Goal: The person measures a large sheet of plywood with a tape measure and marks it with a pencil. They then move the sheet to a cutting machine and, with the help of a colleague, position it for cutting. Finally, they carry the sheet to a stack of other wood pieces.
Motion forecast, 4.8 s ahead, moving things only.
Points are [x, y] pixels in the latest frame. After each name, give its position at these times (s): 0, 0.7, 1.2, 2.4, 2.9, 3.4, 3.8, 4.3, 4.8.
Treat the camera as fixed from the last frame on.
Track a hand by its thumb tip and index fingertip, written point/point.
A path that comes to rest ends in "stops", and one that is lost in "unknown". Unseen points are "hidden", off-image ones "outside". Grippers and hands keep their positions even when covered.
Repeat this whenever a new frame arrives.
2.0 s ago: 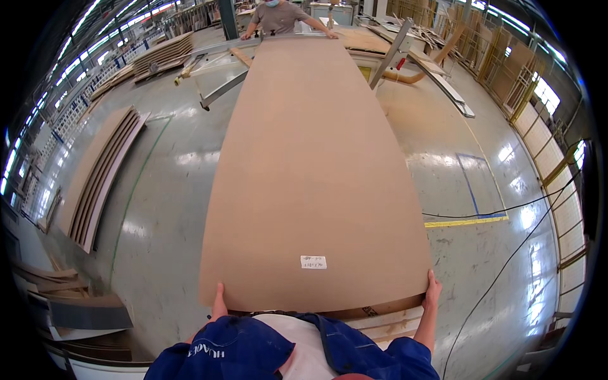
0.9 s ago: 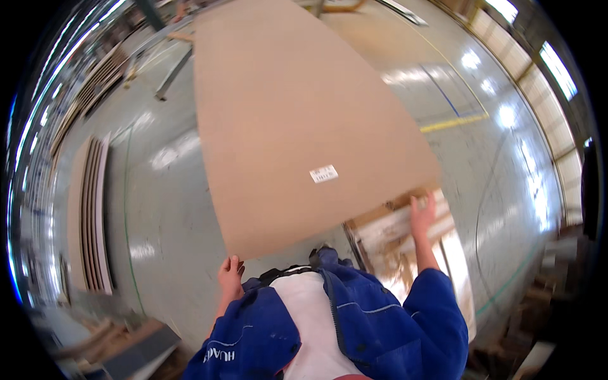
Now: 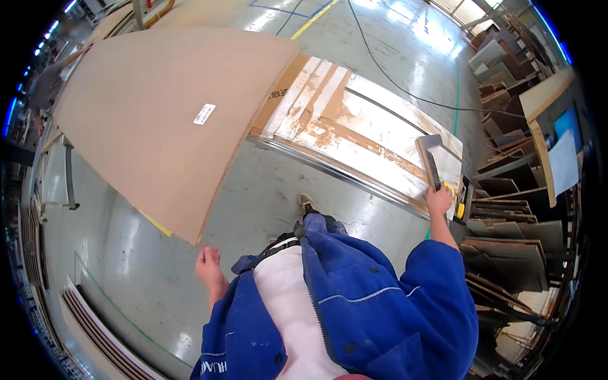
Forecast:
L-shaped wooden push stick with dark face: [433, 173] [319, 164] [278, 115] [276, 97] stops
yellow tape measure: [448, 189] [448, 189] [448, 189] [448, 189] [441, 185] [297, 173] [280, 205] [293, 124] [281, 110]
left hand: [208, 246]/[207, 245] [261, 177]/[249, 170] [241, 173]/[250, 172] [257, 177]/[257, 180] [289, 168]/[285, 177] [289, 184]/[286, 178] [265, 233]/[262, 237] [205, 244]/[201, 244] [206, 246]/[200, 247]
right hand: [430, 188]/[442, 186] [329, 171]/[320, 158] [291, 111]/[304, 102] [383, 128]/[392, 117] [434, 190]/[440, 183] [294, 192]/[288, 174] [289, 216]/[279, 202] [317, 113]/[309, 104] [292, 116]/[285, 104]

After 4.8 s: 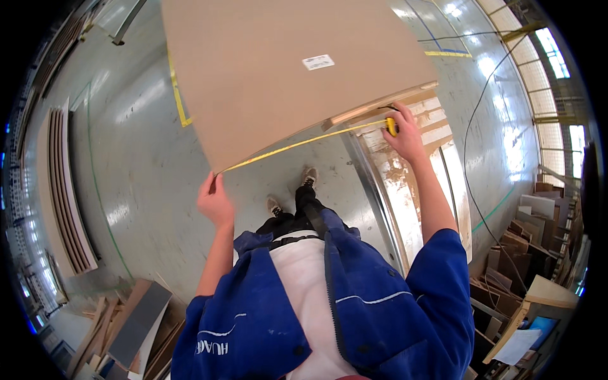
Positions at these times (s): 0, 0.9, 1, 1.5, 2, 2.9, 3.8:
yellow tape measure: [391, 126] [437, 88] [433, 91] [418, 97] [446, 80] stops
left hand: [219, 177]/[212, 172] [189, 191]/[185, 191] [188, 192]/[185, 190] [172, 196]/[175, 198] [174, 148]/[170, 167] [365, 119]/[375, 105] [374, 111]/[391, 106]
right hand: [385, 130]/[389, 117] [440, 88]/[439, 85] [437, 90]/[437, 85] [433, 92]/[436, 84] [434, 91]/[438, 84] stops

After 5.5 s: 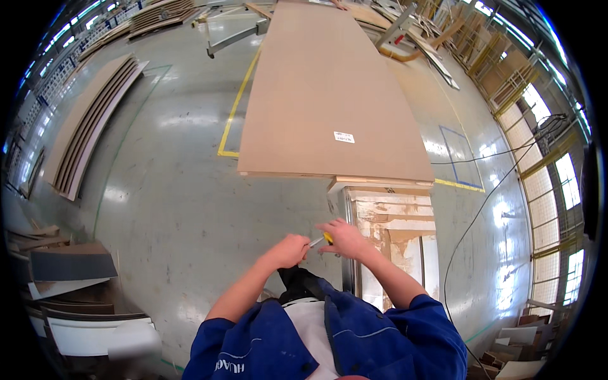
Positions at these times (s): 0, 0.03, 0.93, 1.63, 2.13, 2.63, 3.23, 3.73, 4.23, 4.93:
large brown plywood sheet with white label: [325, 85] [325, 85] [325, 85] [325, 85] [325, 85] [359, 90] [360, 88] [364, 86] [365, 89] hidden
yellow tape measure: [328, 237] [325, 241] [380, 249] [388, 252] stops
left hand: [309, 247]/[305, 254] [308, 249]/[304, 255] [331, 235]/[330, 227] [329, 192]/[323, 186] [324, 206]/[323, 208] [344, 196]/[337, 203] stops
right hand: [322, 251]/[321, 227] [319, 254]/[318, 230] [372, 251]/[378, 237] [381, 168]/[387, 159] [375, 170]/[380, 158] stops

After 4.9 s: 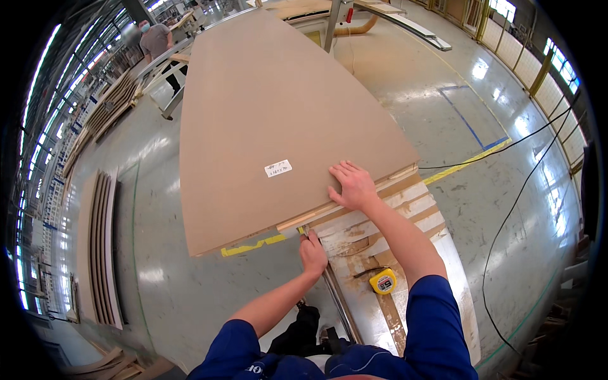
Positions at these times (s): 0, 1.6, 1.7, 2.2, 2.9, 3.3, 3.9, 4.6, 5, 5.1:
large brown plywood sheet with white label: hidden [257, 117] [256, 123] [262, 115] [262, 120] [250, 119] [245, 129] [250, 130] [270, 130] [272, 129]
left hand: [311, 230]/[312, 238] [314, 227]/[316, 235] [314, 227]/[316, 235] [313, 228]/[316, 235] [313, 227]/[315, 232] [316, 228]/[319, 233] [318, 227]/[321, 233] [317, 226]/[318, 227] stops

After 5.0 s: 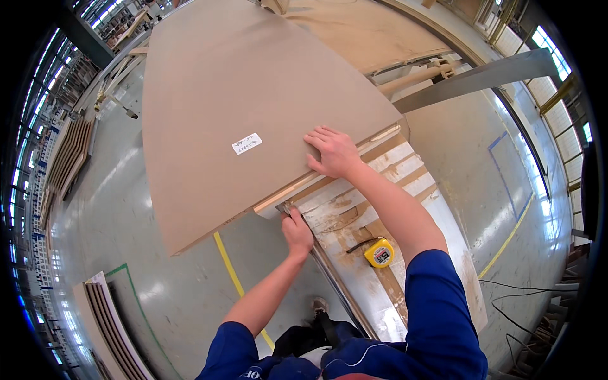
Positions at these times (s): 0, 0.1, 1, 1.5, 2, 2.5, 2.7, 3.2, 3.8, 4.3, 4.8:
large brown plywood sheet with white label: [242, 90] [243, 90] [234, 87] [237, 93] [242, 94] [243, 93] [245, 92] [236, 97] [216, 85] [210, 84] [226, 91]
L-shaped wooden push stick with dark face: [321, 174] [320, 174] [325, 176] [325, 177] [323, 179] [320, 179] [319, 180] [327, 178] [348, 177] stops
metal sliding saw table with brown tape patches: [382, 238] [381, 239] [385, 239] [386, 239] [386, 242] [384, 242] [383, 241] [385, 239] [415, 282] stops
left hand: [292, 207]/[295, 213] [292, 207]/[293, 213] [294, 207]/[296, 211] [295, 207]/[299, 215] [294, 208]/[297, 214] [292, 208]/[296, 217] [292, 209]/[295, 218] [298, 208]/[299, 218] [230, 214]/[224, 199] [181, 191]/[173, 196] [178, 190]/[173, 192]
right hand: [309, 156]/[309, 137] [309, 156]/[308, 138] [313, 154]/[311, 137] [313, 153]/[311, 136] [314, 153]/[312, 137] [312, 154]/[311, 138] [311, 154]/[310, 138] [316, 153]/[313, 139] [329, 154]/[329, 138] [294, 213]/[305, 210] [279, 203]/[285, 203]

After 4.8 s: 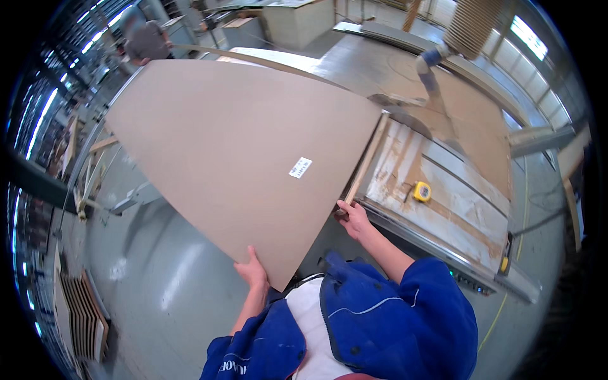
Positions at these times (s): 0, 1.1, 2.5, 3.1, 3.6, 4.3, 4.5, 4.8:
large brown plywood sheet with white label: [242, 142] [245, 142] [262, 164] [258, 160] [249, 170] [316, 195] stops
L-shaped wooden push stick with dark face: [367, 160] [468, 231] stops
yellow tape measure: [422, 192] [422, 192] [422, 192] [413, 194] [403, 216] [424, 301] [422, 337] [430, 367]
left hand: [251, 247]/[241, 254] [253, 255]/[263, 257] [290, 288]/[289, 287] [293, 286]/[291, 291] [311, 290]/[288, 298] [420, 299]/[409, 289] [405, 325]/[397, 322] [397, 361]/[394, 362]
right hand: [340, 204]/[341, 203] [440, 226]/[431, 233] [355, 221]/[350, 226] [408, 198]/[406, 189] [402, 205]/[400, 201] [416, 288]/[416, 289] [452, 253]/[450, 259] [467, 213]/[461, 211]

